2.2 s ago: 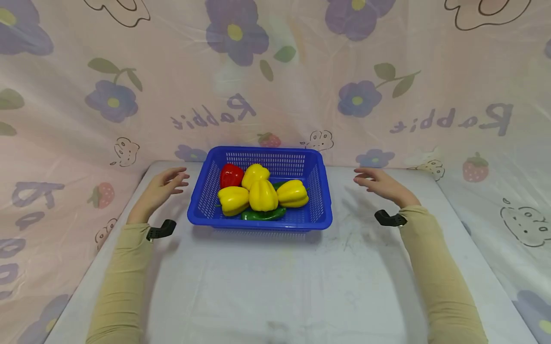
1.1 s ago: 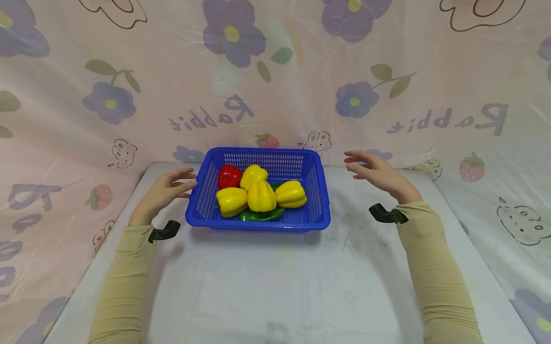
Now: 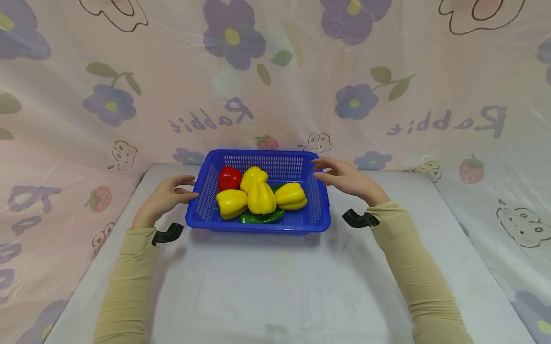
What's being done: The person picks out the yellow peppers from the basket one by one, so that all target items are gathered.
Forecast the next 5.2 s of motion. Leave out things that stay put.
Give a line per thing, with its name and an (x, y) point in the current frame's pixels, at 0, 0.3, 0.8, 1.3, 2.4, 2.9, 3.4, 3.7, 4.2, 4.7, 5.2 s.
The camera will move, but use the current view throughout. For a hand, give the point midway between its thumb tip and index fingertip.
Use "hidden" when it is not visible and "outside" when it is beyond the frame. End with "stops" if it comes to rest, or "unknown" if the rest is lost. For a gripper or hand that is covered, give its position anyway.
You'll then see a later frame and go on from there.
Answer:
right hand: (315, 170) (309, 173) (303, 175) (299, 174) (294, 179) (292, 182) (291, 188) (292, 190) (292, 188) (292, 187) (290, 191)

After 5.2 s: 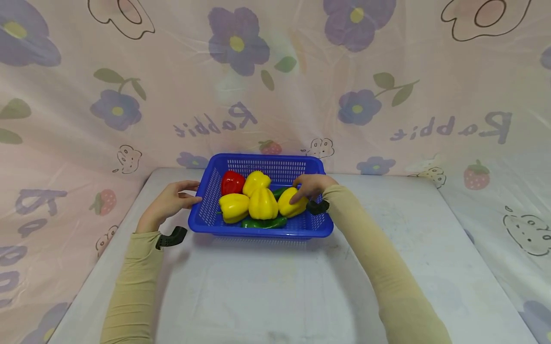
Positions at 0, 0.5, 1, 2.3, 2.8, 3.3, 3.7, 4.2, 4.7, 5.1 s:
yellow bell pepper: (292, 203) (291, 203) (293, 197) (318, 180) (333, 176) (344, 177) (346, 180) (342, 188) (340, 194) (339, 194)
right hand: (293, 196) (291, 196) (293, 190) (323, 170) (340, 167) (351, 168) (353, 172) (348, 180) (348, 186) (348, 186)

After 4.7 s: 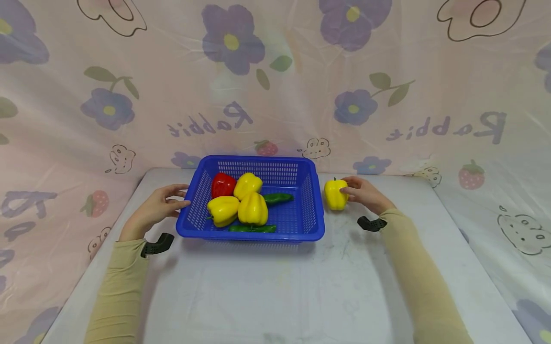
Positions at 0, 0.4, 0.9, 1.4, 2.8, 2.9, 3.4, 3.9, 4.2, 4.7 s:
right hand: (344, 186) (344, 186) (345, 184) (343, 182) (358, 166) (357, 164) (345, 160) (330, 164) (318, 169) (296, 178)

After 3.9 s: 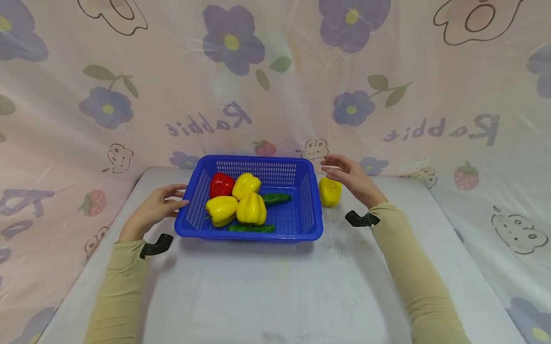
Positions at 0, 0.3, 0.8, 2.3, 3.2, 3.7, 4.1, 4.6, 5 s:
yellow bell pepper: (251, 209) (251, 209) (251, 209) (251, 209) (254, 211) (258, 212) (263, 213) stops
right hand: (328, 164) (317, 169) (295, 178) (258, 199) (255, 205) (260, 206) (264, 209) stops

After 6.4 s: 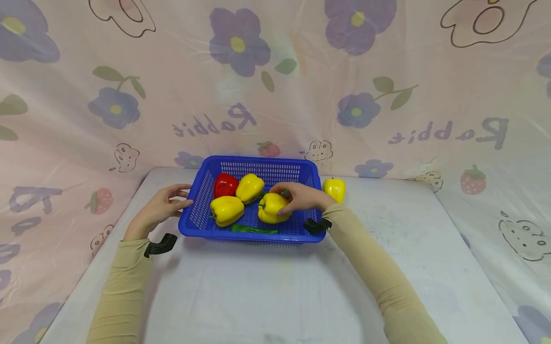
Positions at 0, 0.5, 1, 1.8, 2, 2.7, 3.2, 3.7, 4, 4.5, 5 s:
yellow bell pepper: (274, 208) (277, 205) (279, 203) (289, 191) (293, 189) (312, 181) (327, 181) (348, 182) (357, 187) (365, 191) (364, 198)
right hand: (275, 205) (279, 202) (281, 199) (296, 184) (301, 181) (321, 173) (339, 173) (359, 177) (369, 182) (379, 187) (377, 194)

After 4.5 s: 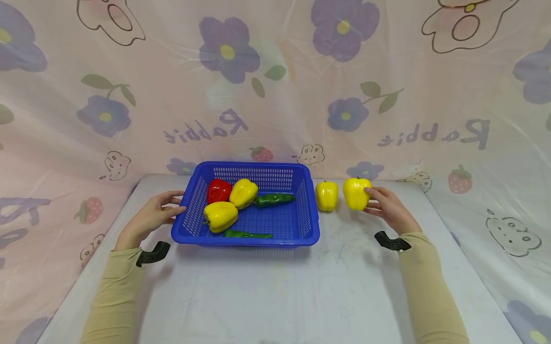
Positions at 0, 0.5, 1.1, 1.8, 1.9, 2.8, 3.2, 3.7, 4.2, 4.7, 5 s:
right hand: (370, 189) (369, 196) (368, 196) (366, 194) (366, 193) (371, 170) (342, 166) (315, 169) (290, 174) (267, 181) (257, 181)

